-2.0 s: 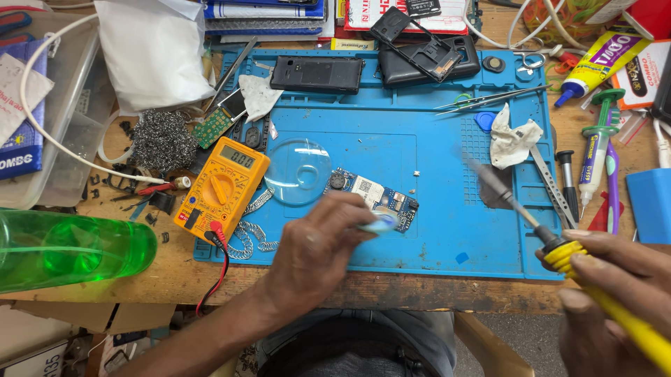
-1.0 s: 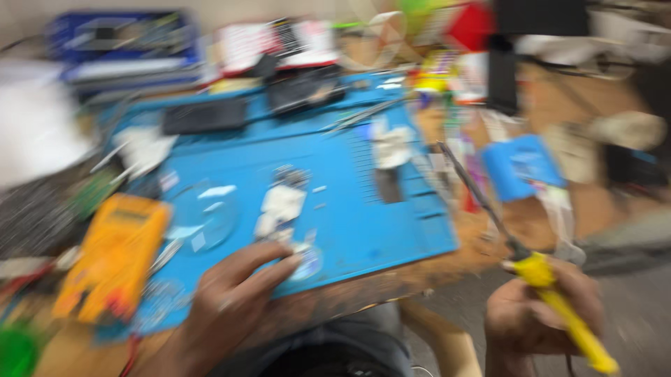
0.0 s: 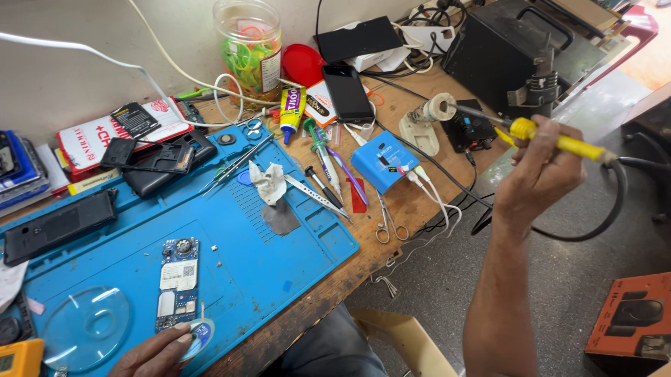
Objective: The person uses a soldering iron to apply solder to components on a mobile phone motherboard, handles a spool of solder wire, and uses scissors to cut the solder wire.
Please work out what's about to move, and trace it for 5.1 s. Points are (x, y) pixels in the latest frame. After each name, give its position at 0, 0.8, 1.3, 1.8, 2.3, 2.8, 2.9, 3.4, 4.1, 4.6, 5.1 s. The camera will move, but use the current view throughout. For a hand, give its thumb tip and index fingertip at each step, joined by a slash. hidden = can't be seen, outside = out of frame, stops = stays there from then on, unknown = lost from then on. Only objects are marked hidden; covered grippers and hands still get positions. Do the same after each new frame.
yellow soldering iron: (523, 129) (464, 109) stops
small blue solder wire spool: (196, 338) (190, 337) (186, 344) (172, 360) (170, 351) (189, 352) (199, 343) (198, 357) (203, 375) outside outside
small steel scissors: (388, 220) (388, 220) (388, 220) (388, 220) (388, 220) (381, 225) (391, 209) (426, 228) (288, 330) (283, 337) (313, 264)
left hand: (188, 352)/(190, 334) (202, 321)/(207, 308) (175, 350)/(179, 337) (162, 374)/(163, 356) (156, 370)/(158, 353) (172, 373)/(179, 349) (174, 370)/(183, 347) outside/(190, 357) outside outside outside
right hand: (553, 127)/(534, 122) (657, 87)/(651, 88) (572, 81)/(559, 82) (434, 217)/(429, 195) (309, 154)/(307, 143) (372, 231)/(377, 219) (395, 240)/(398, 229) (401, 265)/(397, 240) (300, 359)/(279, 337) (293, 359)/(276, 342) (323, 283)/(322, 252)

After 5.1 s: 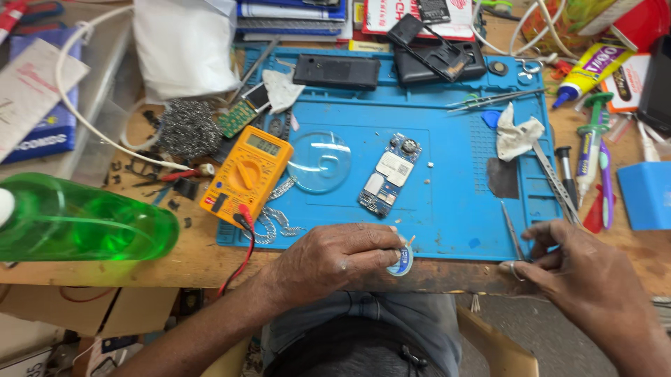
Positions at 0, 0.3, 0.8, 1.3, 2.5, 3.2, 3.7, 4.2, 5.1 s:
yellow soldering iron: outside outside outside outside outside outside outside (617, 254) (495, 233)
small blue solder wire spool: (399, 258) (393, 251) (397, 267) (355, 229) (374, 219) (357, 220) (377, 221) (388, 225) (385, 224)
small steel scissors: (515, 243) (511, 259) stops
left hand: (377, 269)/(398, 256) (372, 266)/(391, 251) (374, 282)/(389, 269) (336, 250)/(352, 227) (350, 233)/(374, 213) (346, 231)/(356, 220) (356, 229)/(378, 215) (359, 238)/(384, 218) (356, 237)/(382, 217)
right hand: (520, 268)/(536, 239) (471, 242)/(474, 230) (415, 251)/(416, 256) (399, 223)/(401, 194) (573, 253)/(585, 236) outside outside (629, 260)/(632, 246) (510, 238)/(513, 225)

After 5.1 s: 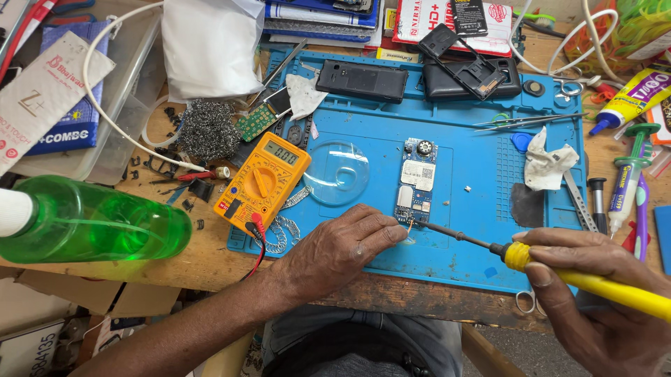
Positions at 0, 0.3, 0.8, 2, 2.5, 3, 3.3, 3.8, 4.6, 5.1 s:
yellow soldering iron: (517, 256) (511, 253) (515, 240) (525, 249) (513, 247) (510, 243) (510, 236) (509, 231) (513, 238) (511, 241)
right hand: (536, 264)/(540, 250) (530, 258)/(535, 245) (533, 242)/(536, 231) (547, 252)/(554, 240) (536, 252)/(539, 239) (529, 247)/(532, 235) (529, 238)/(532, 225) (526, 232)/(528, 219) (529, 238)/(534, 225) (529, 242)/(531, 230)

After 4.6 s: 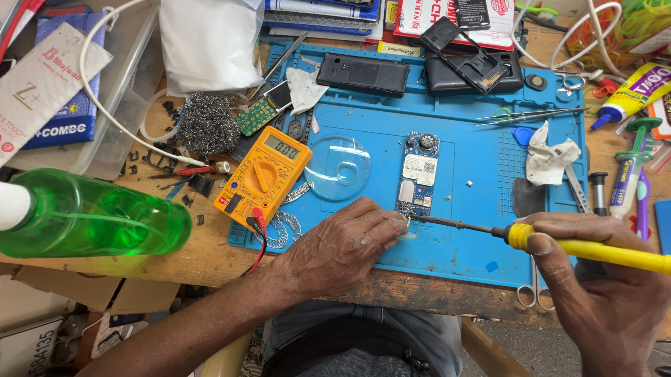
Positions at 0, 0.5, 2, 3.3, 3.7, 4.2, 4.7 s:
yellow soldering iron: (520, 237) (518, 240) (520, 244) (520, 242) (538, 253) (528, 252) (523, 248)
right hand: (536, 236)/(541, 223) (536, 240)/(538, 228) (538, 246)/(540, 232) (541, 244)/(544, 229) (559, 252)/(559, 243) (545, 256)/(549, 244) (542, 252)/(546, 235)

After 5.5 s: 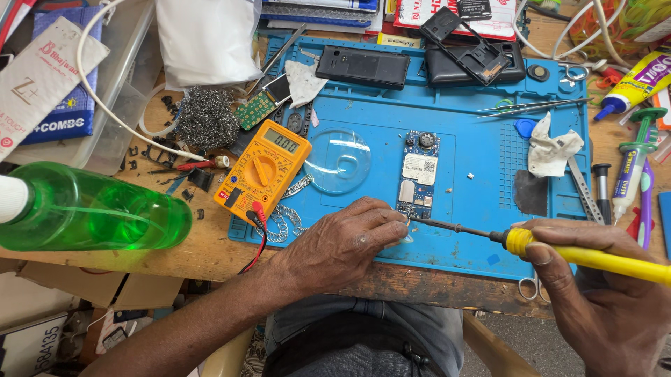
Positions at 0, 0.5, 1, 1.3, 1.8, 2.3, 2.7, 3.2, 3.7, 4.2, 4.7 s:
yellow soldering iron: (519, 241) (519, 240) (522, 240) (563, 253) (535, 256) (527, 255) (522, 247) (523, 248) (522, 243) (520, 244) (522, 236)
left hand: (383, 244)/(403, 229) (385, 243)/(402, 228) (384, 243)/(404, 229) (381, 247)/(404, 234) (392, 244)/(410, 231) (399, 245)/(411, 231) (398, 246)/(410, 231) (397, 244)/(409, 231) (389, 248)/(403, 226) stops
right hand: (536, 247)/(542, 230) (535, 246)/(541, 228) (545, 245)/(554, 229) (588, 259)/(593, 253) (560, 264)/(569, 245) (545, 259)/(554, 243) (538, 253)/(547, 237) (540, 253)/(548, 237) (540, 252)/(545, 233) (539, 253)/(544, 235) (539, 241)/(547, 226)

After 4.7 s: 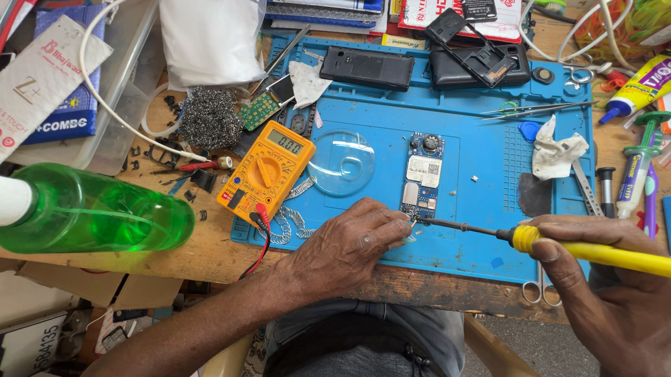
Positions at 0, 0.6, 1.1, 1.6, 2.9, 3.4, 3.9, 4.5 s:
yellow soldering iron: (525, 239) (543, 249) (537, 251) (528, 249) (529, 228) (533, 241) (524, 264) (523, 266)
right hand: (543, 244)/(551, 229) (569, 253)/(571, 235) (556, 256)/(558, 239) (545, 257)/(552, 243) (544, 234)/(550, 216) (548, 245)/(556, 232) (543, 273)/(553, 259) (543, 270)/(551, 254)

